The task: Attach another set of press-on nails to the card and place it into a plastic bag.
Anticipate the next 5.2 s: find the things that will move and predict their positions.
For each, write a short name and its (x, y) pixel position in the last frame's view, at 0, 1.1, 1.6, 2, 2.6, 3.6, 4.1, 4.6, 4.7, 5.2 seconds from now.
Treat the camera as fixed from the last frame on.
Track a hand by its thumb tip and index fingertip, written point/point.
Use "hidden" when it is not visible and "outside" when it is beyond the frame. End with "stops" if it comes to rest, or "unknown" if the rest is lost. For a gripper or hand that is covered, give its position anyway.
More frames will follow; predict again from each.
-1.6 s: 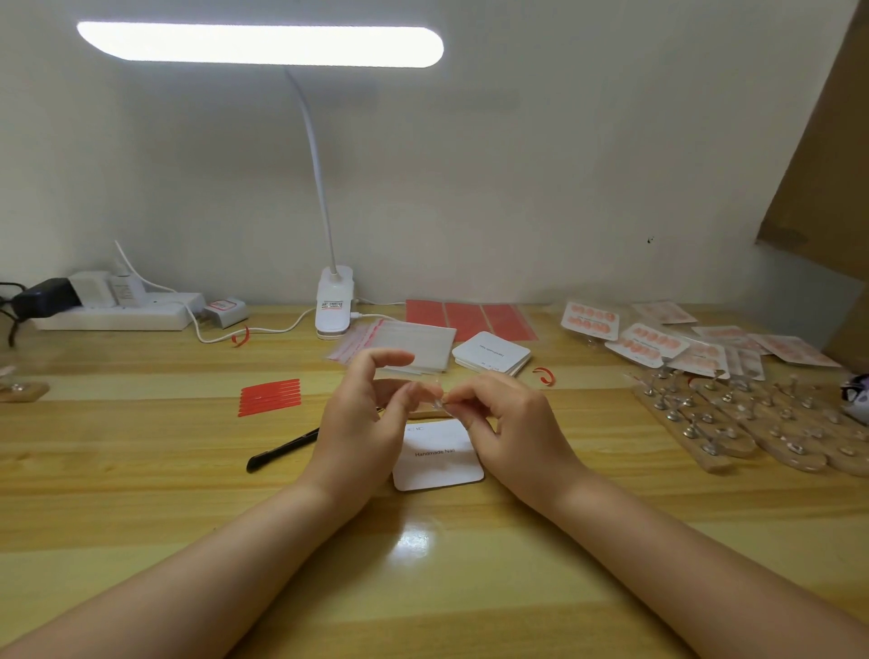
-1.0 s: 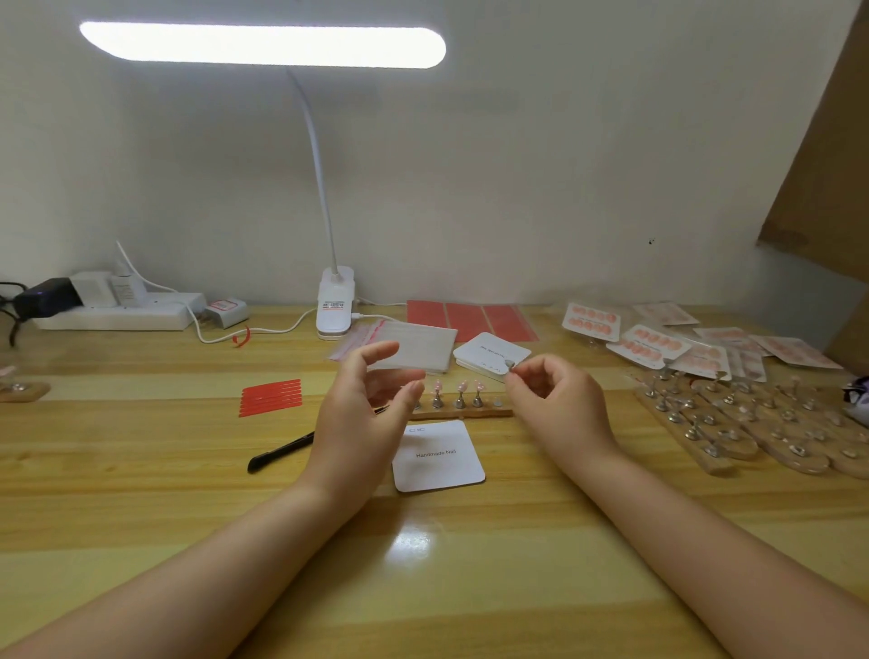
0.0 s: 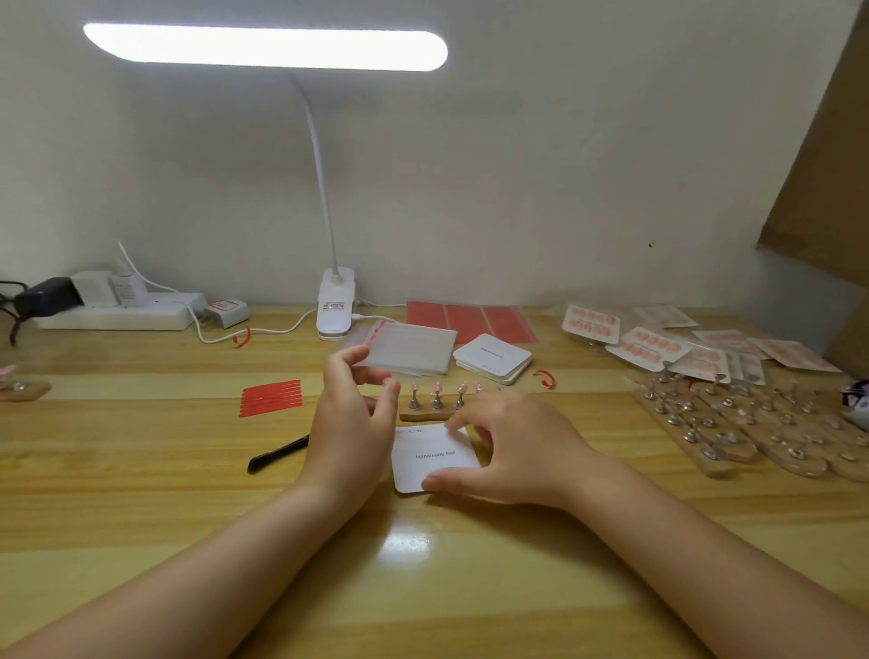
white Handmade Nail display card: (436, 458) (451, 417) (461, 359) (465, 357) (465, 344) (454, 354) (454, 356) (465, 344) (461, 348) (481, 360)
pink press-on nail: (391, 378) (396, 357) (428, 357) (430, 365) (409, 330) (421, 333) (422, 334) (434, 324) (430, 325) (449, 343)
left hand: (394, 377)/(370, 343) (400, 362)/(380, 327) (428, 373)/(406, 317) (430, 371)/(404, 316) (412, 339)/(392, 301) (411, 340)/(405, 303) (407, 337)/(411, 300) (405, 320)/(384, 281) (434, 329)/(401, 297) (459, 351)/(422, 295)
right hand: (424, 478)/(443, 425) (435, 463)/(456, 373) (435, 411)/(484, 288) (453, 359)/(447, 336) (455, 343)/(454, 319) (443, 352)/(436, 325) (443, 355)/(435, 327) (457, 349)/(451, 324) stops

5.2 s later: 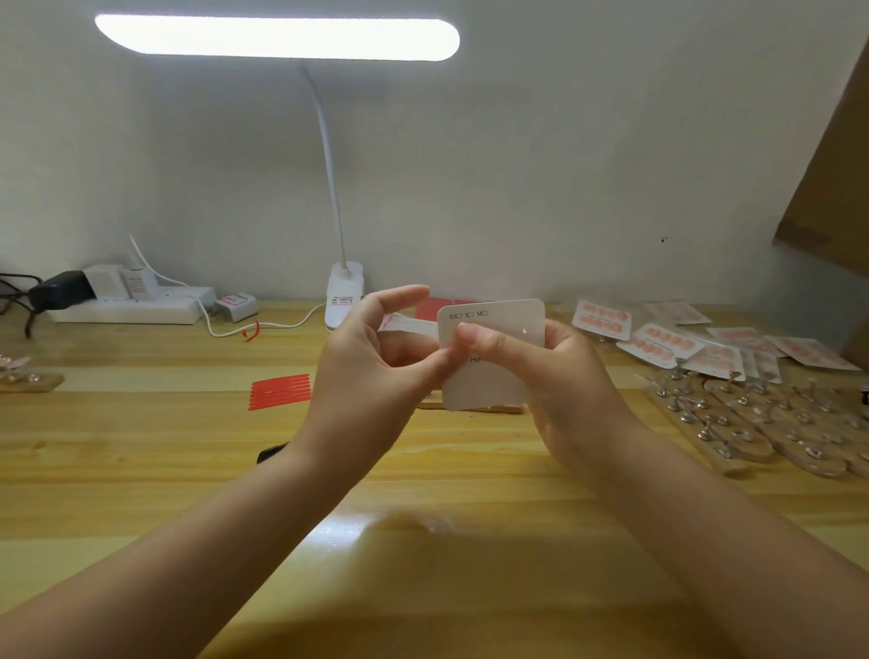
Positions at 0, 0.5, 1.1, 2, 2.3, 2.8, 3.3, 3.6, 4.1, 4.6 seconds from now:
white Handmade Nail display card: (492, 355) (488, 359) (487, 367) (440, 370) (444, 438) (442, 455) stops
pink press-on nail: (459, 337) (456, 337) (457, 346) (411, 351) (413, 373) (415, 407) (418, 439) stops
pink press-on nail: hidden hidden hidden hidden (489, 381) (489, 381) (489, 383) (490, 384) (495, 386) (454, 394)
small metal nail stand: hidden hidden hidden hidden (488, 393) (488, 393) (488, 394) (490, 395) (496, 397) (457, 406)
left hand: (470, 344)/(432, 288) (463, 341)/(431, 291) (459, 345)/(436, 297) (410, 345)/(389, 312) (428, 390)/(422, 348) (427, 392)/(407, 361) (402, 410)/(405, 346) (414, 413)/(413, 343) (429, 405)/(415, 340) (462, 413)/(457, 352)
right hand: (467, 340)/(464, 323) (468, 336)/(456, 329) (472, 329)/(456, 331) (546, 344)/(562, 314) (535, 341)/(538, 353) (492, 394)/(496, 402) (489, 391)/(481, 386) (491, 388)/(497, 417) (495, 387)/(495, 405) (459, 400)/(450, 397)

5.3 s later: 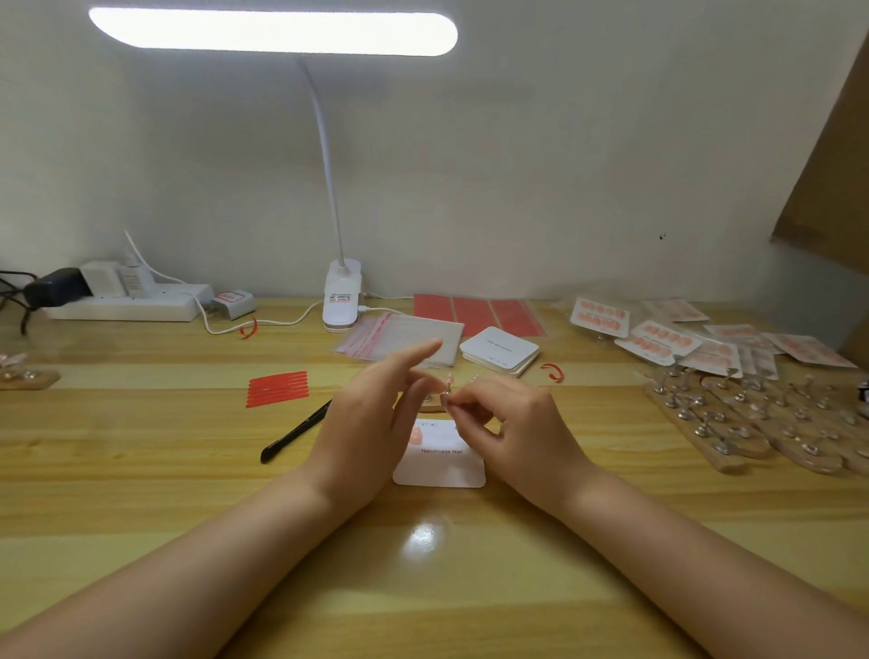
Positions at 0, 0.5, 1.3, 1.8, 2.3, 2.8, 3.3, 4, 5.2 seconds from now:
white Handmade Nail display card: (440, 452) (440, 452) (440, 452) (444, 455) (441, 443) (410, 401) (414, 400) (423, 402) (455, 358)
pink press-on nail: (415, 436) (415, 436) (415, 436) (421, 435) (419, 423) (382, 390) (385, 389) (393, 390) hidden
pink press-on nail: (436, 380) (431, 379) (417, 374) (425, 390) (424, 386) (377, 356) (381, 354) (388, 354) (438, 335)
small metal nail stand: (447, 398) (492, 373) (491, 384) (491, 391) stops
left hand: (430, 380)/(438, 336) (435, 382)/(419, 326) (423, 374)/(397, 327) (430, 390)/(414, 337) (426, 390)/(417, 342) (378, 358)/(357, 323) (382, 357)/(357, 324) (391, 356)/(370, 320) (439, 338)/(428, 322)
right hand: (454, 401)/(449, 405) (487, 377)/(492, 395) (449, 419)/(473, 413) (431, 484)/(452, 415) (430, 487)/(445, 380) (437, 489)/(441, 498) (497, 368)/(518, 395) (562, 361)/(553, 332) (450, 356)/(446, 347)

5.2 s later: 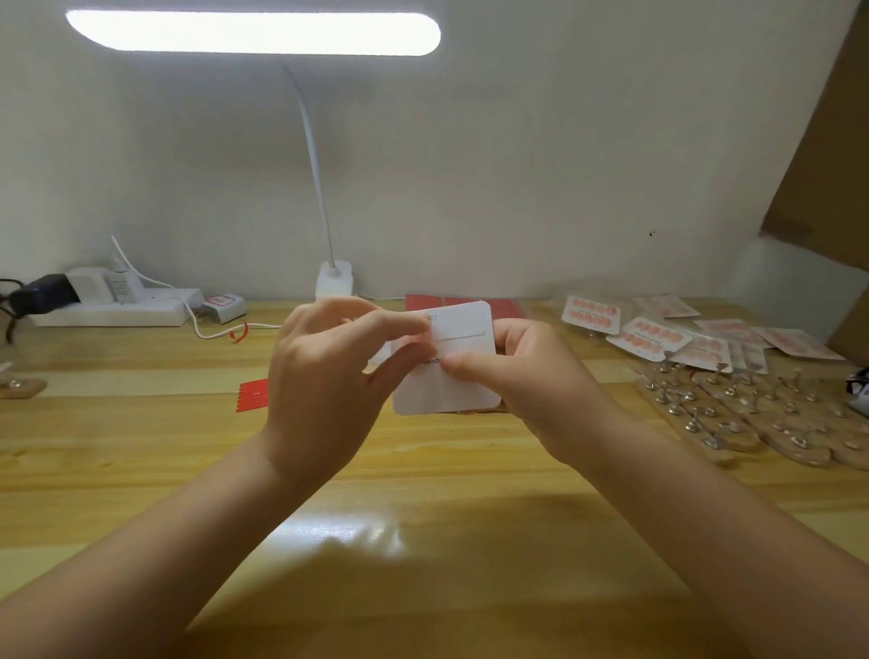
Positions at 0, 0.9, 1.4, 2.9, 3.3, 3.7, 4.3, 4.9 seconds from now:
white Handmade Nail display card: (444, 359) (450, 352) (459, 351) (472, 374) (463, 408) (460, 467) stops
pink press-on nail: hidden (417, 331) (427, 330) (441, 358) (435, 388) (433, 415) (429, 452) (429, 452)
pink press-on nail: (426, 336) (438, 333) (447, 330) (459, 358) (453, 389) (446, 451) stops
left hand: (427, 339)/(416, 322) (428, 335)/(402, 278) (433, 342)/(401, 275) (456, 372)/(418, 299) (447, 379)/(440, 340) (450, 425)/(439, 379) (428, 413)/(411, 344) (427, 391)/(414, 341)
right hand: (439, 357)/(434, 347) (443, 350)/(440, 335) (456, 326)/(440, 325) (455, 349)/(452, 348) (524, 310)/(490, 348) (492, 377)/(505, 408) (472, 386)/(492, 415) (472, 382)/(469, 389)

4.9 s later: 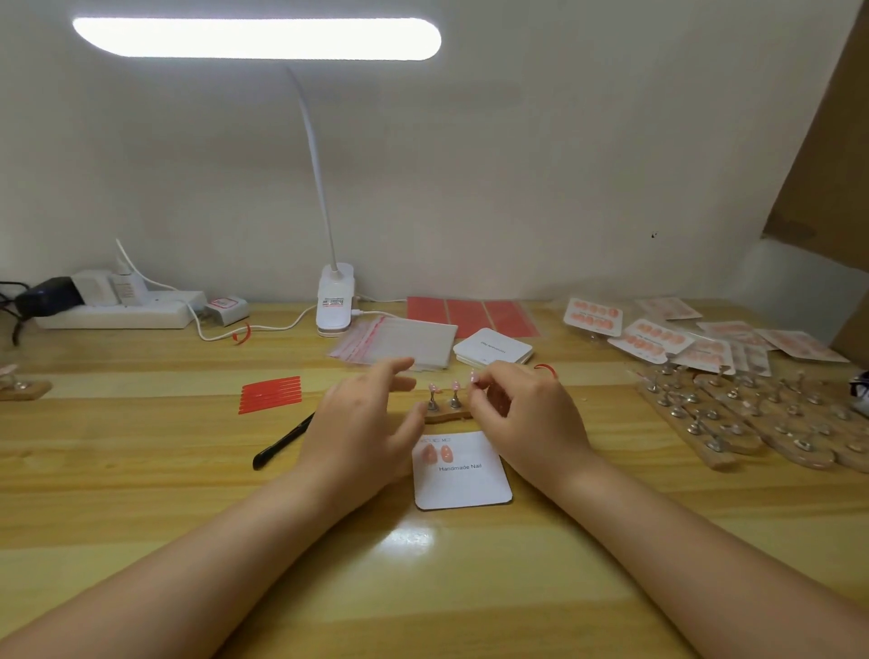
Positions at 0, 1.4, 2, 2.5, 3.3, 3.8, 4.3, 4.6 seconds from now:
white Handmade Nail display card: (460, 469) (460, 469) (460, 469) (460, 469) (461, 452) (441, 417) (442, 343) (444, 339)
pink press-on nail: (430, 454) (430, 454) (430, 454) (430, 454) (433, 433) (417, 400) (412, 321) hidden
pink press-on nail: (447, 454) (447, 454) (447, 454) (447, 454) (449, 434) (432, 399) (431, 322) (431, 316)
pink press-on nail: (474, 375) (438, 389) (424, 381) (426, 386) (428, 392) (421, 375) (405, 298) (406, 294)
small metal nail stand: (475, 389) (443, 399) (477, 382) (475, 395) stops
left hand: (429, 393)/(416, 343) (425, 388)/(424, 337) (433, 390)/(410, 330) (434, 396)/(416, 335) (434, 401)/(427, 351) (418, 387)/(421, 366) (408, 306)/(398, 279) (410, 306)/(397, 281)
right hand: (474, 384)/(470, 391) (448, 402)/(444, 396) (473, 383)/(477, 398) (471, 392)/(494, 420) (472, 493)/(474, 412) (444, 454)/(457, 366) (450, 350)/(457, 314) (454, 341)/(452, 303)

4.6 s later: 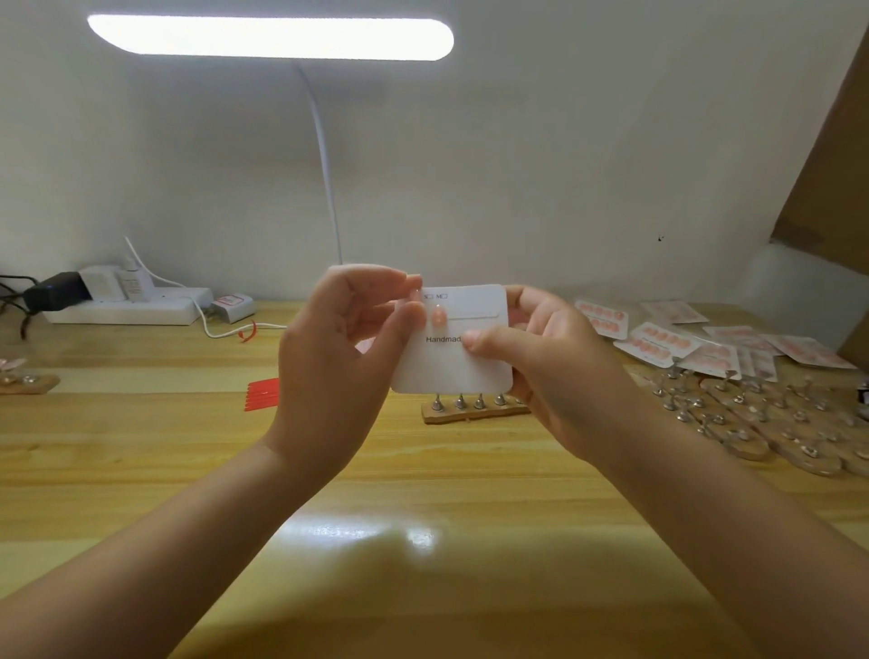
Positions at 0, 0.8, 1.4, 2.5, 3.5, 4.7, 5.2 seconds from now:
white Handmade Nail display card: (452, 340) (446, 353) (442, 354) (458, 342) (474, 361) (456, 352) (445, 401)
pink press-on nail: hidden hidden hidden (427, 321) (444, 338) (422, 333) (415, 387)
pink press-on nail: (439, 317) hidden hidden (446, 321) (463, 339) (441, 331) (431, 386)
pink press-on nail: (415, 295) (449, 334) (444, 332) (465, 321) (481, 338) (460, 330) (447, 382)
left hand: (419, 306)/(407, 282) (442, 330)/(446, 327) (444, 332)/(436, 322) (424, 318)/(398, 275) (446, 338)/(417, 295) (422, 326)/(416, 288) (417, 372)/(414, 371)
right hand: (462, 342)/(461, 304) (452, 350)/(448, 314) (443, 352)/(449, 313) (465, 343)/(456, 313) (478, 322)/(461, 336) (497, 330)/(484, 340) (482, 379)/(483, 396)

